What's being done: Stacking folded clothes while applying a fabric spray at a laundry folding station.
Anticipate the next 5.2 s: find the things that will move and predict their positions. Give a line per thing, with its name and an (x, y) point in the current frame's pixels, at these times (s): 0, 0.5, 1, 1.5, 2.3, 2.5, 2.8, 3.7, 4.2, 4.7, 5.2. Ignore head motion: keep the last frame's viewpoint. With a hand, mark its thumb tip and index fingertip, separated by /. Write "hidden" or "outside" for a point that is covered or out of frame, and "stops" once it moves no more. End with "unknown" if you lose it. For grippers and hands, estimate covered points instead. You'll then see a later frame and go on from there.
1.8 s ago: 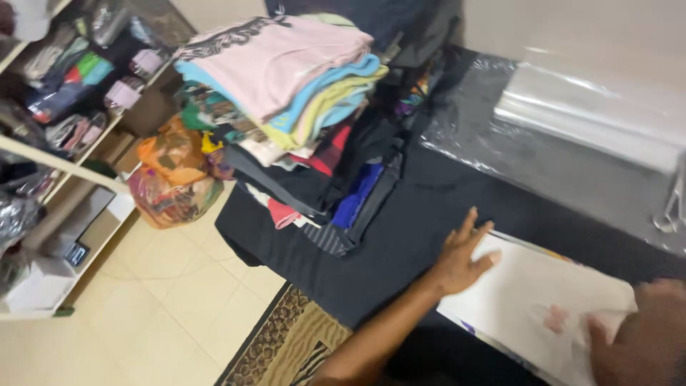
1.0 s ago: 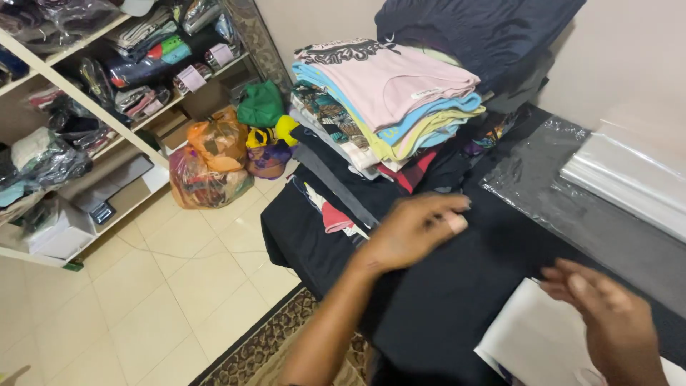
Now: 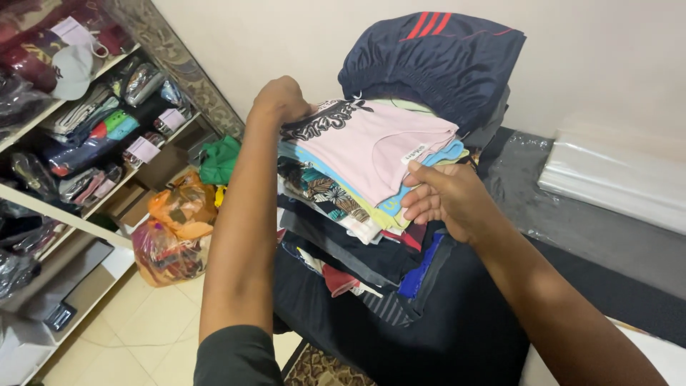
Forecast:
pink printed T-shirt: (370, 139) (370, 141) (371, 119) (602, 214) (633, 374) (642, 374) (639, 369) (628, 365) (623, 366) (628, 364) (628, 364)
left hand: (312, 111)/(300, 106) (318, 106)/(308, 103) (332, 73)/(326, 64) (540, 137)/(545, 136) (553, 349)/(565, 314) (549, 350)/(563, 315) (550, 342)/(553, 311) (609, 341)/(602, 309) (605, 340)/(592, 307) (564, 303)/(554, 280) (566, 304)/(546, 275)
right hand: (411, 163)/(408, 185) (406, 171)/(406, 189) (417, 174)/(409, 185) (631, 252)/(572, 207) outside outside outside (639, 361)/(664, 349) (634, 356)/(656, 338) outside outside

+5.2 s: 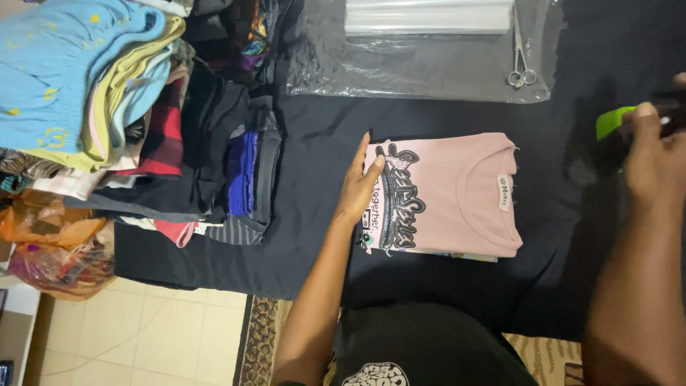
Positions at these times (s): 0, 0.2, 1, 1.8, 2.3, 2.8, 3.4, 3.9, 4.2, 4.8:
black spray bottle: (641, 131) (599, 199) (502, 258) (494, 237) (507, 305) (499, 299) (633, 126) (607, 129) stops
left hand: (380, 161)/(368, 137) (379, 161)/(368, 138) (380, 162)/(367, 138) (381, 161)/(367, 139) (379, 164)/(367, 143) (377, 164)/(363, 141) (371, 165)/(354, 142) (383, 183)/(360, 153) (393, 194)/(368, 158) (153, 166)/(156, 139)
right hand: (647, 113)/(664, 97) (590, 170)/(590, 156) (471, 223)/(470, 223) (457, 207)/(456, 198) (457, 292)/(449, 263) (454, 276)/(457, 254) (653, 99)/outside (601, 165)/(671, 150) (446, 202)/(462, 168) (355, 139)/(352, 130)

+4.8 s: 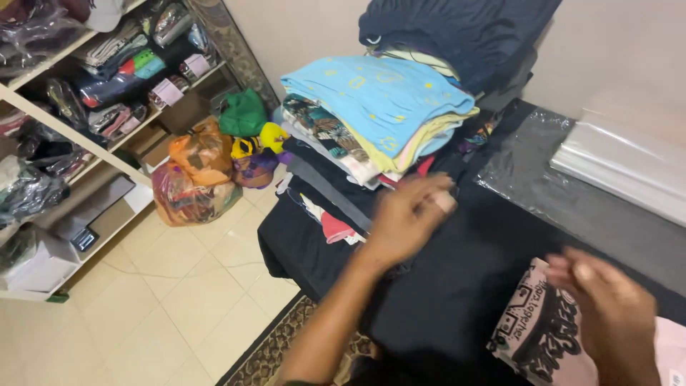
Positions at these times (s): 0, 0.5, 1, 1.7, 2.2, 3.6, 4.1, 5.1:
light blue shorts with yellow hearts: (381, 96) (391, 106) (385, 109) (397, 82) (559, 160) (595, 347) (607, 342) (590, 342)
left hand: (445, 205)/(446, 185) (319, 65)/(308, 74) (323, 65)/(315, 59) (375, 2)/(369, 4) unknown
right hand: (585, 272)/(574, 261) (437, 135)/(433, 137) (433, 134)/(432, 147) (455, 138)/(444, 144) (677, 265)/(600, 208) outside (569, 311)/(604, 290) outside

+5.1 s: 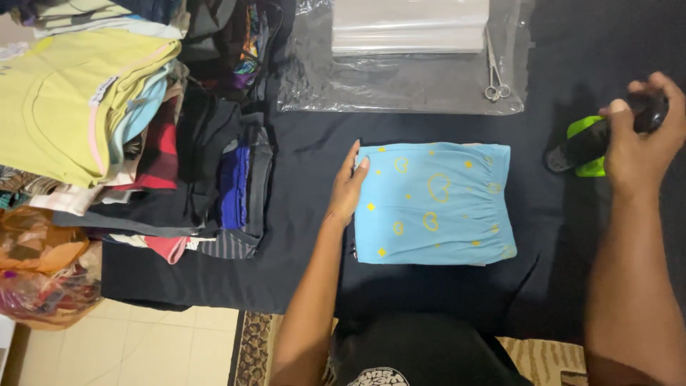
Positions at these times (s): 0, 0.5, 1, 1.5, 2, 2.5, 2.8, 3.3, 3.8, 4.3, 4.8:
yellow New York T-shirt: (64, 102) (64, 102) (64, 102) (64, 102) (64, 102) (64, 102) (64, 102) (64, 102) (64, 102) (135, 91) (136, 105)
black spray bottle: (600, 136) (489, 266) (497, 263) (491, 272) (546, 253) (592, 144) (566, 151) stops
left hand: (367, 164)/(359, 145) (360, 162)/(361, 149) (359, 163)/(360, 151) (360, 164)/(361, 153) (361, 164)/(359, 155) (359, 164)/(358, 154) (358, 160)/(358, 150) (388, 204)/(369, 171) (270, 208)/(260, 176) outside outside
right hand: (620, 110)/(656, 79) (463, 217)/(455, 219) (474, 204)/(471, 207) (458, 219)/(455, 220) (540, 205)/(536, 200) (632, 103)/(635, 100) (626, 121)/(678, 97) (437, 202)/(453, 164) (424, 180)/(443, 168) (149, 117)/(156, 120) (121, 117)/(141, 132)

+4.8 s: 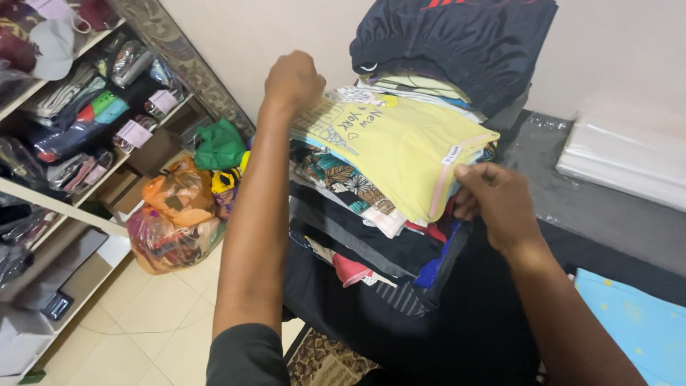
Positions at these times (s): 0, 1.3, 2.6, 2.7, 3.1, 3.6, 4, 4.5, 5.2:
yellow New York T-shirt: (399, 145) (608, 160) (630, 348) (634, 349) (618, 347) (633, 355) (631, 355) (635, 356) (615, 366)
left hand: (314, 83)/(308, 82) (556, 146)/(556, 118) (575, 322)/(571, 283) (599, 324)/(598, 287) (622, 326)/(595, 283) (625, 323)/(596, 280) (624, 354)/(593, 302) (628, 331)/(605, 294) (625, 333)/(590, 290)
right hand: (461, 169)/(458, 184) outside/(671, 203) outside outside (635, 336)/(652, 314) outside outside outside (684, 341)/(685, 337)

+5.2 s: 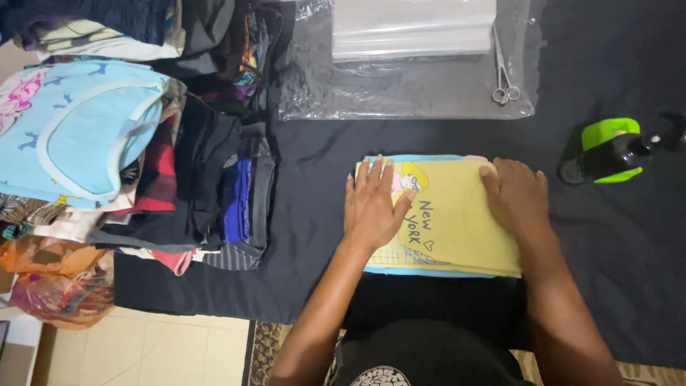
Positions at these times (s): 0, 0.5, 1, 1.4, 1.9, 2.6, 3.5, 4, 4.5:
black spray bottle: (608, 158) (608, 158) (608, 158) (612, 154) (579, 245) (509, 280) (588, 269) (651, 146) (619, 154)
left hand: (411, 194)/(387, 164) (378, 243)/(360, 247) (362, 239)/(354, 230) (369, 180)/(362, 154) (367, 169)/(373, 167) (364, 167)/(371, 166) (364, 166)/(372, 165) (356, 172)/(361, 159) (362, 202)/(349, 174)
right hand: (483, 169)/(497, 162) (496, 237)/(523, 207) (539, 221)/(570, 198) (622, 141)/(660, 119) (569, 217)/(567, 196) (488, 250)/(482, 241) (575, 251)/(573, 225) (638, 133)/outside (597, 196)/(643, 179)

